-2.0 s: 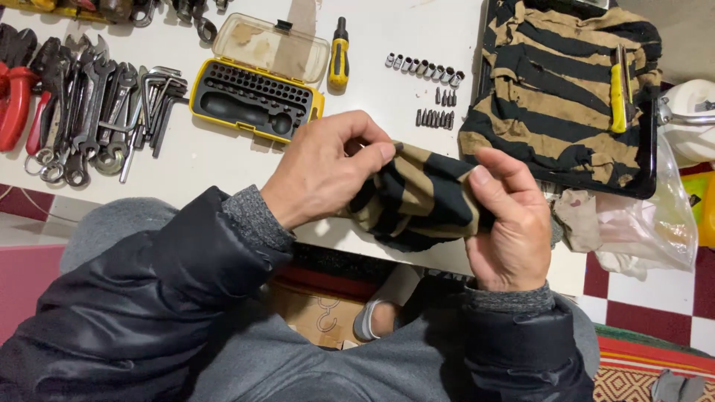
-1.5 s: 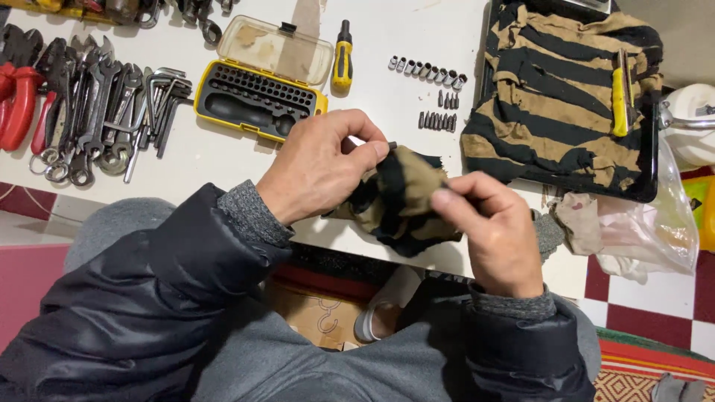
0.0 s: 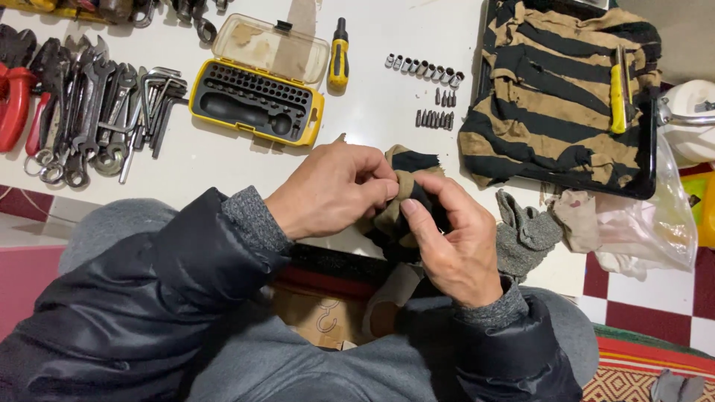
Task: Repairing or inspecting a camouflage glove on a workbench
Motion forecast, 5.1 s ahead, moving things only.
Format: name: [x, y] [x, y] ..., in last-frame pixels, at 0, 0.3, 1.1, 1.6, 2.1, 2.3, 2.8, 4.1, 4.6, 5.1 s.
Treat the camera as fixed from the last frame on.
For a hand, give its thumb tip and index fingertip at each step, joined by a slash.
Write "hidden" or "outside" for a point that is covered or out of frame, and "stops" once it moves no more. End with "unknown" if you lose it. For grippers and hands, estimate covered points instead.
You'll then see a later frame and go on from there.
black and tan striped rag: [407, 201] [408, 209] [411, 207] [405, 205] [409, 204] [409, 201] [412, 200] [418, 185] [388, 205] [395, 204]
left hand: [390, 188]/[393, 194] [407, 181]/[405, 187] [406, 175]/[406, 184] [400, 198]/[399, 204] [399, 193]/[393, 201] [397, 204]/[402, 213] [395, 181]/[397, 183] [368, 147]/[376, 151] [373, 188]/[377, 192] [380, 181]/[380, 189]
right hand: [408, 200]/[406, 177] [415, 202]/[414, 188] [427, 190]/[424, 175] [414, 200]/[419, 182] [423, 198]/[424, 187] [420, 205]/[424, 192] [442, 181]/[441, 166] [480, 201]/[468, 180] [388, 206]/[401, 213] [409, 198]/[412, 196]

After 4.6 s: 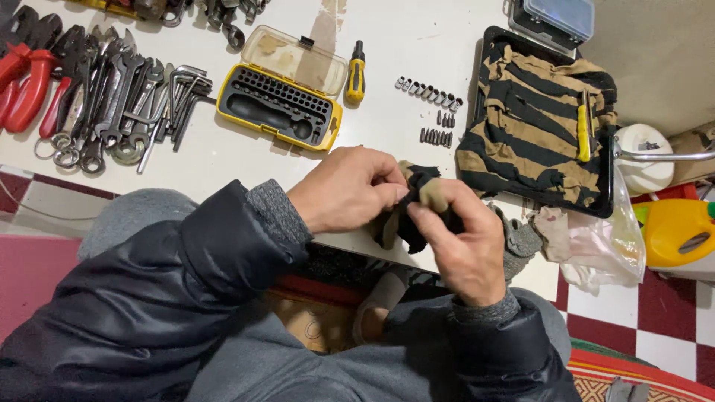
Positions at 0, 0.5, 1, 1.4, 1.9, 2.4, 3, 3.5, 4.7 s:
left hand: [400, 191]/[400, 196] [408, 185]/[403, 193] [397, 196]/[395, 207] [402, 192]/[400, 196] [400, 194]/[399, 202] [400, 194]/[394, 204] [398, 199]/[393, 212] [404, 194]/[400, 202] [405, 194]/[404, 203]
right hand: [412, 208]/[425, 213] [430, 201]/[433, 200] [411, 215]/[419, 209] [419, 209]/[426, 186] [409, 209]/[408, 192] [411, 209]/[409, 209] [417, 210]/[416, 216] [419, 201]/[416, 220] [439, 196]/[431, 188]

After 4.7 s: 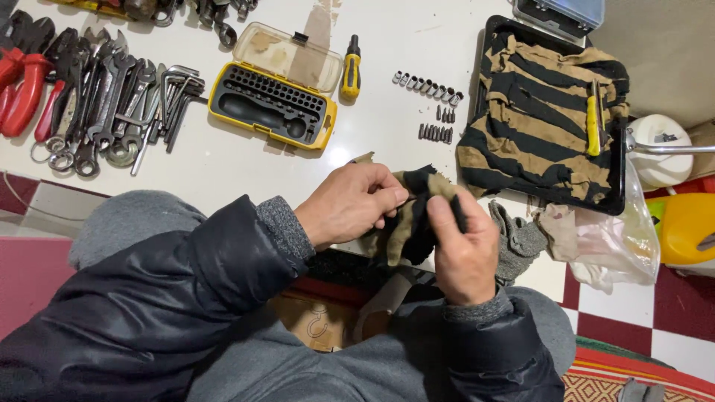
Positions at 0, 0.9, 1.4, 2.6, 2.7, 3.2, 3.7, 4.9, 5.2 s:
left hand: [400, 193]/[400, 203] [395, 211]/[395, 222] [407, 199]/[407, 199] [406, 201]/[404, 204] [401, 199]/[399, 204] [393, 210]/[391, 220] [398, 196]/[393, 205] [399, 203]/[392, 211] [398, 202]/[390, 213]
right hand: [435, 195]/[427, 187] [409, 214]/[409, 208] [416, 205]/[417, 203] [413, 219]/[415, 194] [408, 221]/[412, 201] [406, 224]/[407, 210] [411, 214]/[413, 204] [415, 214]/[413, 209] [415, 214]/[419, 214]

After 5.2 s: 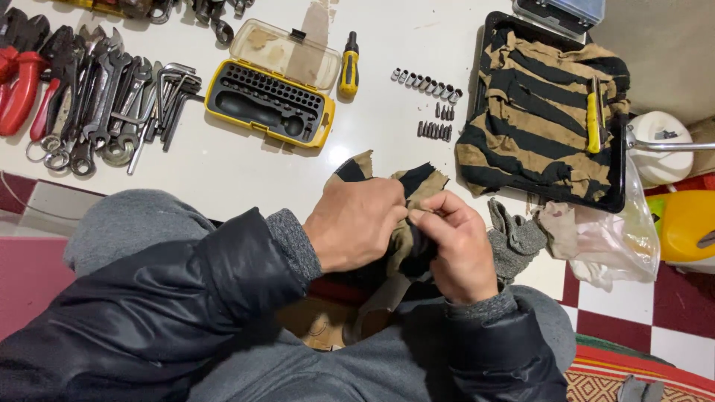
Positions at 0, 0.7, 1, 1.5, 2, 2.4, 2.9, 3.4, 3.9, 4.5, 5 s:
small metal screwdriver bit: hidden hidden hidden [412, 196] [410, 205] [409, 211] [411, 210] [413, 210] hidden hidden hidden
left hand: [398, 201]/[389, 212] [397, 186]/[391, 195] [396, 198]/[398, 208] [399, 198]/[399, 207] [401, 200]/[399, 208] [401, 210]/[402, 218] [404, 209]/[403, 216] [402, 207]/[400, 215] [399, 199]/[399, 207] stops
right hand: [414, 213]/[418, 213] [430, 200]/[431, 194] [431, 198]/[432, 183] [435, 199]/[432, 188] [433, 204]/[431, 191] [426, 208]/[421, 195] [424, 207]/[421, 193] [429, 209]/[425, 196] stops

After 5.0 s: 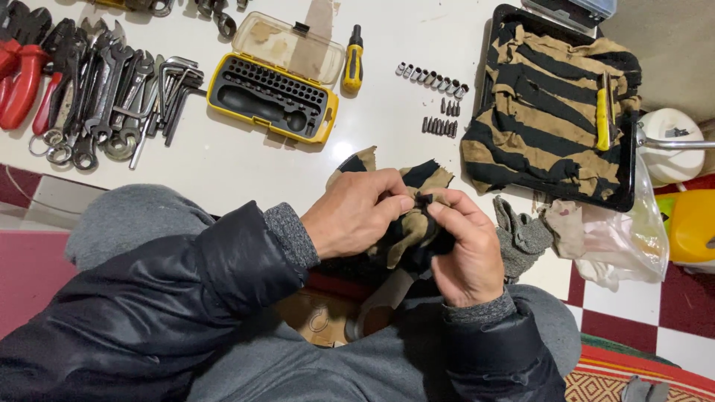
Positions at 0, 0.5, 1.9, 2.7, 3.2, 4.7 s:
left hand: [405, 195]/[403, 204] [406, 197]/[404, 205] [405, 206]/[405, 203] [410, 205]/[412, 199] [413, 206]/[414, 198] [414, 211]/[417, 203]
right hand: [435, 207]/[428, 194] [433, 206]/[429, 191] [426, 202]/[425, 186] [420, 204]/[419, 190] [427, 205]/[426, 190] [426, 207]/[425, 192]

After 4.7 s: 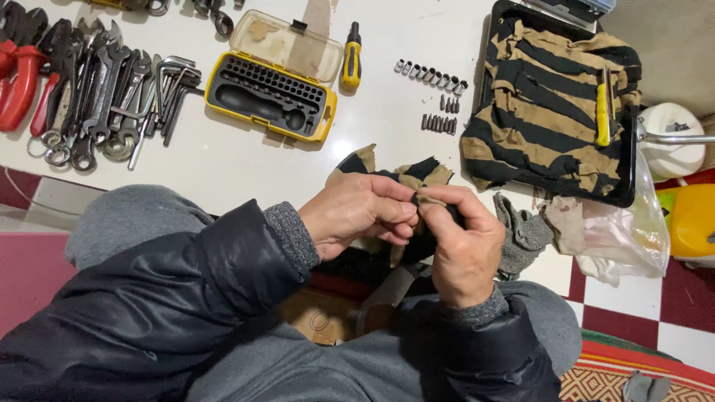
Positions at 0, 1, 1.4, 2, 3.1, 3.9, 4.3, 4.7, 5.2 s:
left hand: [413, 209]/[417, 201] [414, 204]/[420, 205] [411, 205]/[419, 206] [410, 199]/[420, 200] [408, 201]/[419, 204] [410, 199]/[422, 201] [413, 203]/[425, 206] [414, 208]/[425, 212] [414, 210]/[425, 214]
right hand: [426, 205]/[424, 190] [436, 201]/[437, 184] [428, 205]/[428, 189] [437, 202]/[441, 186] [420, 207]/[421, 194] [438, 201]/[443, 188] [441, 201]/[445, 186] [433, 202]/[436, 188] [437, 202]/[438, 188]

